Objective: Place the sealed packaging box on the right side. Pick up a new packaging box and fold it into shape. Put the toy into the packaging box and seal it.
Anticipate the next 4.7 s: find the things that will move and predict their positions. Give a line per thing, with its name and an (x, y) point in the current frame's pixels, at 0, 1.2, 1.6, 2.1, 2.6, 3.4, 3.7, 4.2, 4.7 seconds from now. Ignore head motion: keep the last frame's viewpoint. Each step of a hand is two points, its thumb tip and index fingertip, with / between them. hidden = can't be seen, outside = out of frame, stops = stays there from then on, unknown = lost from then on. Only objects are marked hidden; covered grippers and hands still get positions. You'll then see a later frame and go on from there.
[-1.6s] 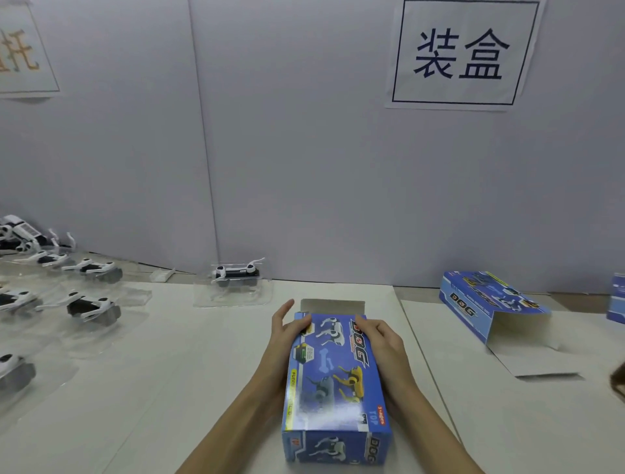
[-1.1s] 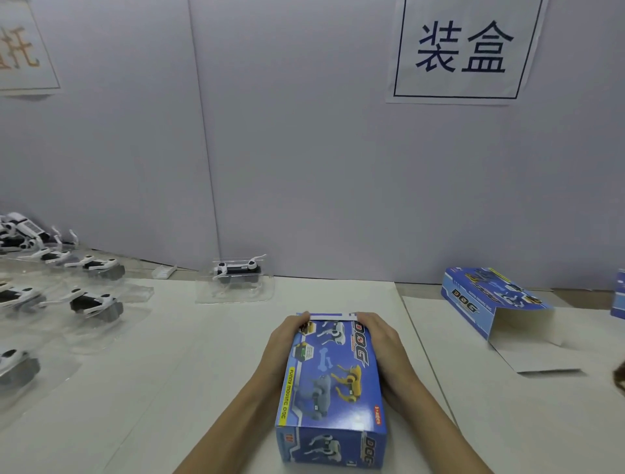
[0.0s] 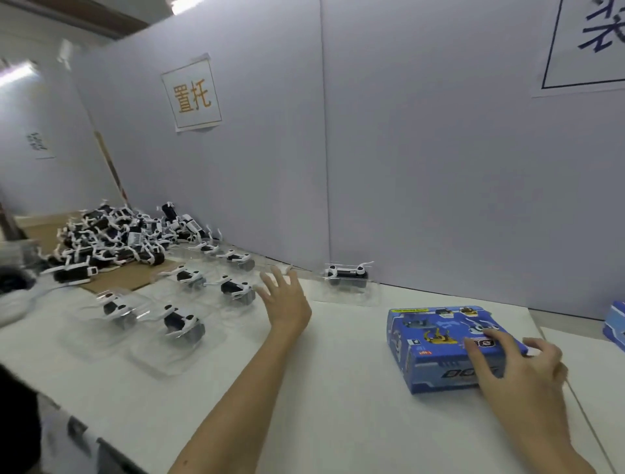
blue DOG packaging box: (451, 346) (459, 325) (459, 325) (453, 327) (464, 330) (413, 311) (405, 317) (394, 310) (412, 323)
toy robot dog in clear tray: (234, 290) (350, 277) (446, 307) (549, 314) (569, 332) (586, 345) (560, 349) (523, 339) (506, 355)
left hand: (300, 297)/(286, 273) (363, 308)/(384, 314) (471, 375)/(487, 372) (420, 358)/(414, 323) (420, 356)/(386, 293) (388, 331)/(392, 309) (344, 316)/(355, 309) (337, 311)/(342, 306) (360, 313)/(365, 299)
right hand: (467, 348)/(484, 334) (486, 328)/(470, 329) (464, 326)/(476, 305) (566, 322)/(613, 340) (583, 341)/(568, 343) (604, 353)/(619, 367) (574, 348)/(601, 366) (537, 340)/(540, 346) (516, 342)/(504, 334)

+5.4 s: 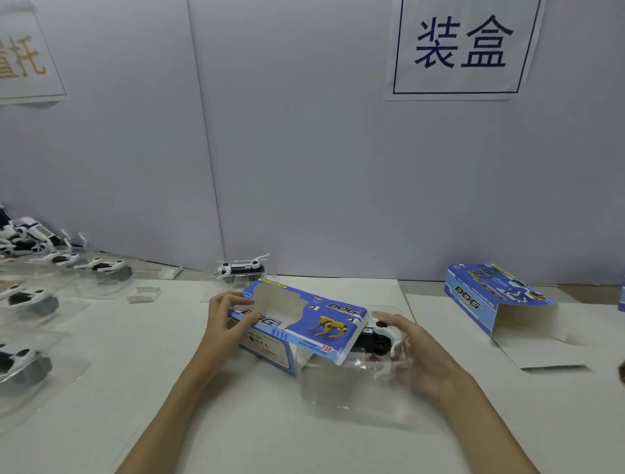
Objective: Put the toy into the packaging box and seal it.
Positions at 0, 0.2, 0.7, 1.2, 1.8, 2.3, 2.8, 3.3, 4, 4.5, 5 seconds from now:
blue DOG packaging box: (295, 323) (294, 320) (298, 315) (310, 318) (337, 305) (338, 339) (335, 340) (335, 338) (336, 335) (319, 302) (286, 324)
toy robot dog in clear tray: (366, 342) (368, 335) (340, 325) (310, 315) (347, 301) (332, 296) (330, 297) (333, 294) hidden hidden hidden
left hand: (258, 313)/(254, 304) (254, 313)/(252, 302) (256, 309)/(256, 300) (264, 306)/(268, 300) (331, 342)/(298, 291) (328, 324)/(296, 268) (324, 312)/(314, 287) (317, 294)/(317, 286) (311, 296)/(310, 283) (327, 318)/(284, 270) (328, 360)/(299, 277)
right hand: (371, 324)/(361, 321) (375, 317)/(367, 315) (379, 296)/(357, 294) (349, 319)/(349, 303) (366, 291)/(382, 282) (382, 281)/(364, 258) (378, 280)/(361, 280) (374, 279)/(381, 250) (383, 280)/(364, 278) (352, 298)/(366, 293) (340, 306)/(346, 299)

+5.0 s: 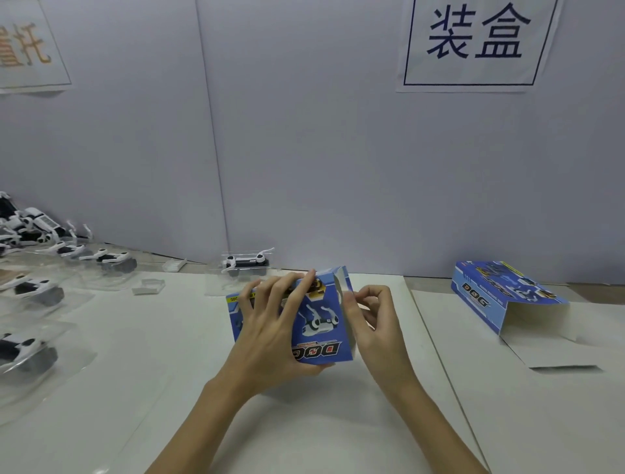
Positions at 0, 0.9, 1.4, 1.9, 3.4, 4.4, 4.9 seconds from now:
blue DOG packaging box: (293, 318) (292, 319) (286, 309) (285, 309) (290, 308) (299, 312) (326, 314)
left hand: (335, 355)/(307, 271) (339, 352)/(336, 287) (338, 337)/(321, 271) (336, 335)/(318, 270) (344, 330)/(326, 272) (294, 320)/(273, 303) (288, 304)/(289, 284)
right hand: (348, 301)/(354, 294) (342, 304)/(341, 267) (345, 302)/(340, 273) (336, 305)/(335, 269) (327, 310)/(337, 270) (315, 341)/(335, 279) (364, 292)/(370, 279)

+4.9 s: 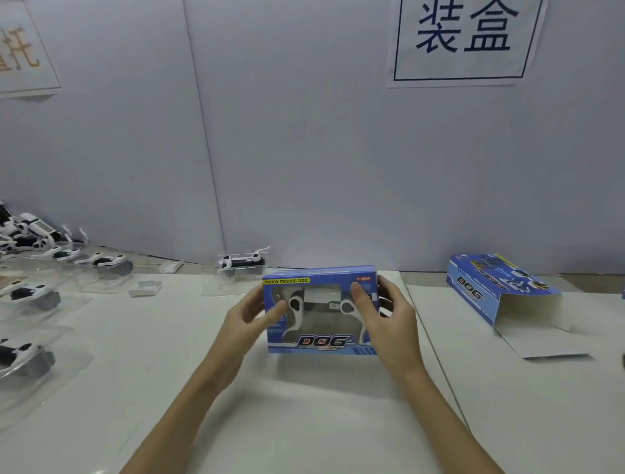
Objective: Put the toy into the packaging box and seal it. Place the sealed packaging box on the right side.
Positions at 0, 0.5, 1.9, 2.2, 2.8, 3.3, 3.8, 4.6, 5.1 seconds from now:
blue DOG packaging box: (320, 311) (308, 312) hidden hidden hidden hidden hidden hidden hidden
blue DOG packaging box: (501, 288) (501, 288) (515, 284) (507, 283) (379, 285) (327, 347) (302, 334) (312, 340) (304, 327)
left hand: (282, 302)/(283, 282) (284, 308)/(280, 286) (275, 307)/(289, 317) (275, 308)/(290, 318) (273, 299)/(276, 304) (286, 285)/(275, 275) (279, 278)/(277, 247) (302, 288)/(270, 242) (310, 303)/(292, 264)
right hand: (357, 288)/(363, 275) (356, 292)/(347, 297) (503, 328)/(502, 310) (513, 329)/(524, 315) (445, 262)/(436, 276) (361, 278)/(349, 265) (331, 294)/(347, 248) (374, 281)/(355, 270) (357, 282)/(361, 269)

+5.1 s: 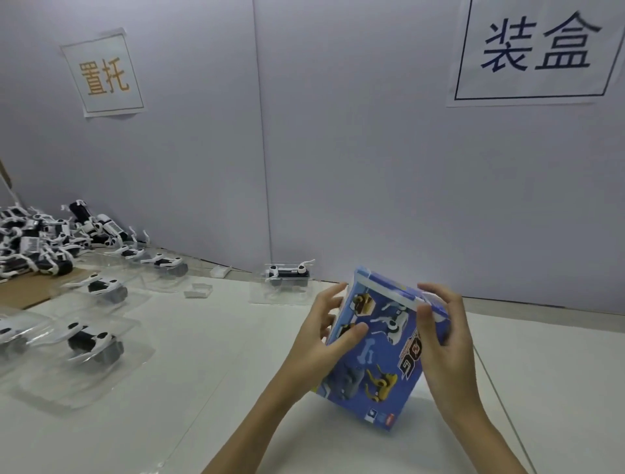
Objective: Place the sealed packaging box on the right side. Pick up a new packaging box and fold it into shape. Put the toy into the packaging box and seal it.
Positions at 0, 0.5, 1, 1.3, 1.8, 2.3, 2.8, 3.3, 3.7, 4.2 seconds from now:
blue DOG packaging box: (379, 349) (350, 327) (343, 331) (339, 326) (329, 318) (329, 318) (342, 317) (317, 290) (349, 308) (354, 307)
toy robot dog in clear tray: (94, 345) (94, 345) (94, 345) (95, 340) (276, 251) (409, 306) (445, 317) (414, 337) (389, 362) (388, 347)
left hand: (367, 322)/(348, 281) (344, 368)/(342, 308) (248, 312)/(237, 285) (142, 321)/(132, 312) (305, 294)/(320, 267) (423, 370)/(420, 335) (377, 356)/(360, 328) (294, 278)/(293, 267) (315, 300)/(322, 276) (318, 308)/(326, 282)
right hand: (421, 306)/(421, 292) (417, 352)/(406, 341) (421, 351)/(412, 324) (414, 345)/(411, 319) (422, 325)/(413, 310) (412, 311)/(396, 319) (451, 315)/(435, 312) (420, 325)/(393, 335) (393, 337)/(372, 321) (393, 328)/(388, 315)

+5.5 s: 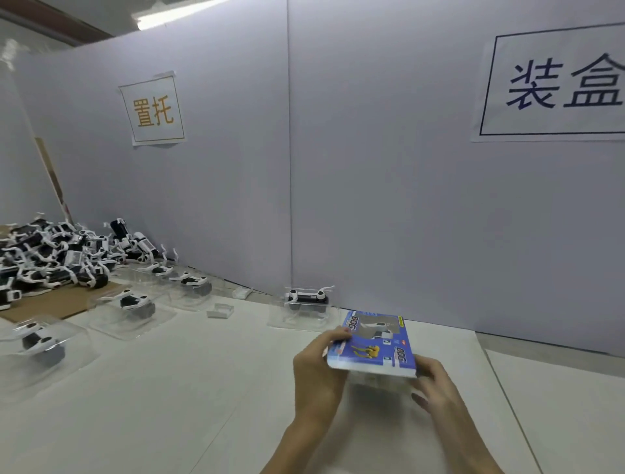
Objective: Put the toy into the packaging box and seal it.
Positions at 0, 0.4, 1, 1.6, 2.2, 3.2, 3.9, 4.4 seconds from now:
blue DOG packaging box: (373, 347) (405, 370) (412, 389) (419, 389) (418, 354) (376, 359) (372, 354) (373, 353)
toy robot dog in clear tray: (377, 330) (406, 333) (408, 338) hidden hidden hidden hidden hidden
left hand: (350, 357)/(350, 335) (397, 358)/(366, 304) (401, 354)/(391, 325) (408, 346)/(376, 307) (410, 360)/(372, 306) (422, 405)/(404, 336) (416, 386)/(392, 327) (409, 381)/(388, 320)
right hand: (405, 375)/(401, 357) (448, 344)/(452, 339) (462, 340)/(438, 328) (479, 343)/(445, 329) (437, 348)/(455, 335) (418, 359)/(417, 320) (402, 366)/(412, 316) (402, 367)/(407, 321)

